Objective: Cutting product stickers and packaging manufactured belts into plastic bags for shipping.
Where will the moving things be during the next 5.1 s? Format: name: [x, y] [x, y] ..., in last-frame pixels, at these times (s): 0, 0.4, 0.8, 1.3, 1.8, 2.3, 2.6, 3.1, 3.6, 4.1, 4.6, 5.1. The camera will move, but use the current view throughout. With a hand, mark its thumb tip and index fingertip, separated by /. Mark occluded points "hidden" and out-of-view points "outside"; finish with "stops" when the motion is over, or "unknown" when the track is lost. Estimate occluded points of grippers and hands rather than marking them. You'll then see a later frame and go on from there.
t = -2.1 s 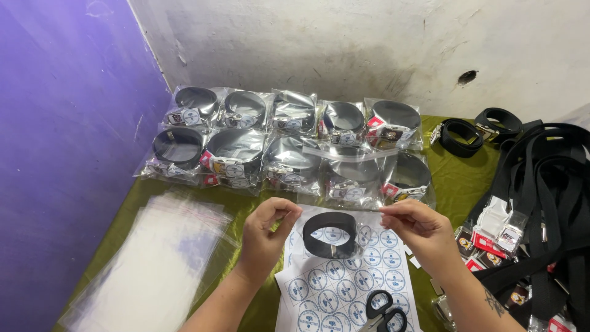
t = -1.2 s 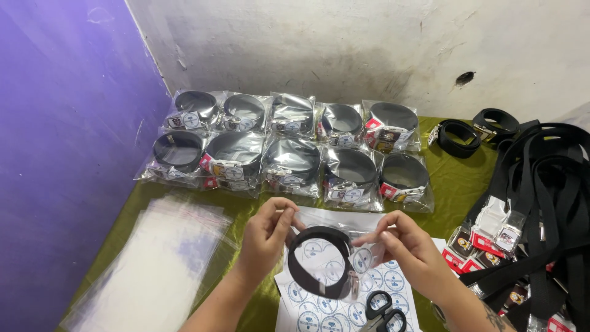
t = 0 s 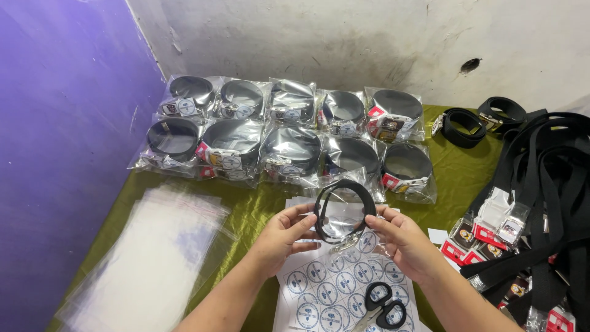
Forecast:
coiled black belt in clear bag: [344, 214] [343, 216] [402, 170] [412, 156] [410, 159] [411, 165] stops
black belt with red-tagged buckle: hidden hidden hidden hidden hidden hidden hidden hidden hidden [511, 178] [534, 211] [578, 277]
left hand: [312, 220]/[318, 209] [314, 224]/[313, 204] [309, 217]/[306, 198] [310, 217]/[310, 197] [310, 217]/[310, 199] [310, 219]/[311, 202] [308, 219]/[311, 203] [308, 220]/[310, 204] [307, 220]/[311, 205] [307, 221]/[311, 205] [307, 220]/[311, 204] [316, 219]/[318, 202]
right hand: [372, 220]/[365, 212] [368, 225]/[361, 215] [431, 185]/[421, 169] [430, 160]/[430, 156] [430, 161]/[434, 158] [472, 153]/[471, 150] [534, 149]/[529, 147] [513, 202]/[523, 194] [485, 189]/[509, 194] [519, 177]/[523, 172] unknown

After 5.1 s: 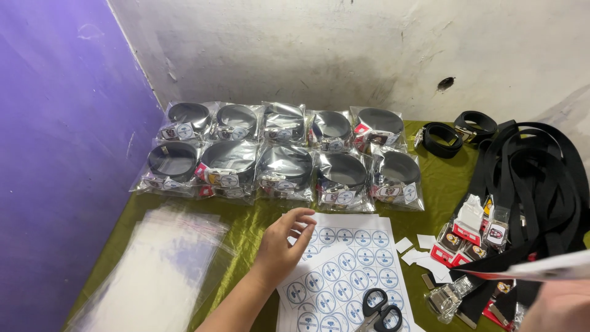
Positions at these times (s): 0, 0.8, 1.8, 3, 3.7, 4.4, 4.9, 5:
black belt with red-tagged buckle: [553, 270] [384, 228] [357, 238] [344, 300] [373, 278] [345, 264] [286, 257] [290, 277]
left hand: [314, 230]/[315, 214] [318, 230]/[323, 211] [288, 260]/[293, 250] [325, 288]/[320, 288] [336, 291]/[324, 285] [226, 253]/[242, 264] [112, 261]/[123, 266] [159, 288]/[153, 287]
right hand: outside/[567, 255] [377, 244]/[371, 243] [379, 240]/[375, 232] [367, 317]/[352, 286] [425, 287]/[429, 274] [470, 273]/[466, 262] [457, 276]/[436, 268] [447, 283]/[431, 286]

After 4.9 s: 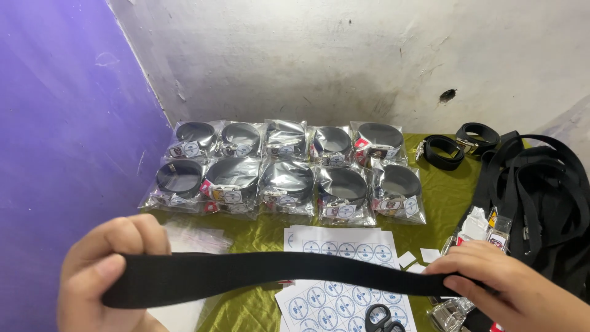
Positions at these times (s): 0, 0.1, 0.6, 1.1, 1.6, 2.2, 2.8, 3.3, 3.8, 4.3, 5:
black belt with red-tagged buckle: [281, 267] [285, 287] [299, 319] [307, 318] [322, 296] [335, 299] [341, 306] [335, 295] [340, 291] stops
left hand: [117, 271]/[127, 276] [158, 296]/[153, 295] [243, 324]/[230, 310] outside/[266, 320] [309, 309]/[301, 299] [321, 304]/[326, 294] [327, 306]/[334, 303] [319, 292]/[326, 260] [324, 292]/[329, 289] [317, 291]/[319, 271] [243, 266]/[248, 260]
right hand: [454, 285]/[434, 278] [445, 293]/[430, 296] [405, 278]/[399, 277] [382, 269]/[383, 247] [378, 268]/[373, 265] [385, 280]/[384, 272] [355, 277]/[358, 270] [367, 294]/[357, 294] [388, 264]/[382, 245] [375, 297]/[363, 293] [351, 323]/[343, 291]

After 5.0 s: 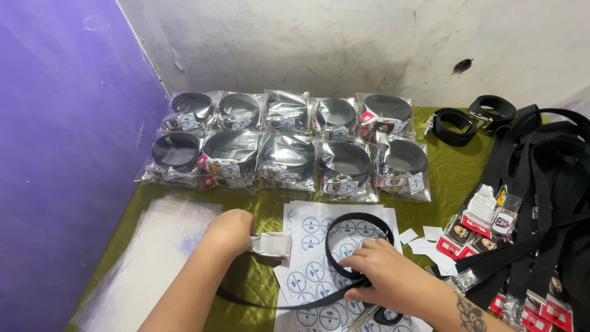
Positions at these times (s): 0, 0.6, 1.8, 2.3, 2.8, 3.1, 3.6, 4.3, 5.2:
black belt with red-tagged buckle: [337, 266] [321, 256] [322, 261] [340, 257] [313, 263] [316, 262] [328, 256] [325, 244] [328, 242]
left hand: [241, 241]/[246, 236] [263, 243]/[264, 239] [274, 245]/[270, 243] [260, 247]/[257, 244] [276, 249]/[266, 249] [280, 243]/[268, 228] [269, 241]/[267, 217] [280, 242]/[274, 205] [295, 265]/[290, 257]
right hand: [348, 300]/[342, 268] [365, 288]/[352, 288] [321, 310]/[316, 280] [366, 299]/[354, 274] [335, 290]/[324, 273] [312, 314]/[306, 276] [361, 285]/[350, 283] [346, 276]/[337, 273] [327, 283]/[318, 269]

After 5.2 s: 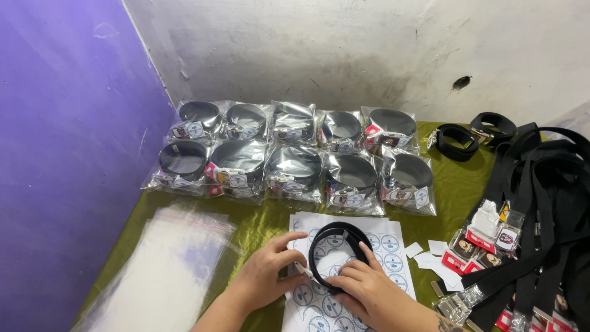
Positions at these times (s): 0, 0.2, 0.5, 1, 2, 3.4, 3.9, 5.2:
black belt with red-tagged buckle: [338, 256] [341, 265] [348, 259] [341, 252] [351, 258] [370, 241] [368, 255] [368, 246]
clear plastic bag: hidden hidden [163, 280] [159, 280] [154, 280] [259, 251] [261, 251] [248, 246]
left hand: [304, 280]/[300, 271] [295, 274]/[294, 263] [297, 274]/[304, 246] [220, 229]/[196, 215] [220, 237]/[202, 229] [332, 267]/[323, 228] [329, 265]/[328, 258] [305, 262]/[280, 241]
right hand: [338, 299]/[328, 284] [350, 300]/[342, 294] [358, 308]/[354, 275] [338, 274]/[341, 243] [345, 288]/[350, 252] [380, 269]/[380, 265] [403, 260]/[387, 238] [371, 263]/[375, 230]

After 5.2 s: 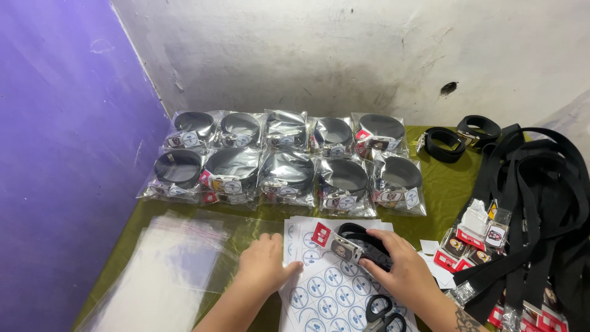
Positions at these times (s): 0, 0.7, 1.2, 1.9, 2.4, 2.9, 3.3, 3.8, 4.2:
black belt with red-tagged buckle: [360, 247] [357, 248] [361, 256] [352, 270] [354, 272] [358, 263] [372, 256] [375, 248] [367, 249]
clear plastic bag: [242, 249] [240, 246] [241, 245] [244, 247] [276, 211] [326, 195] [320, 187] [317, 189] [325, 206]
left hand: [299, 264]/[274, 244] [297, 280]/[281, 259] [279, 265]/[282, 244] [273, 276]/[274, 259] [257, 247]/[267, 214] [315, 243]/[334, 217] [308, 226]/[317, 197] [313, 235]/[327, 203] [352, 262]/[362, 237]
right hand: [363, 263]/[367, 232] [369, 266]/[363, 237] [372, 263]/[361, 238] [368, 281]/[350, 258] [372, 283]/[355, 260] [375, 274]/[359, 250] [386, 267]/[372, 242] [390, 260]/[379, 233] [383, 263]/[379, 233]

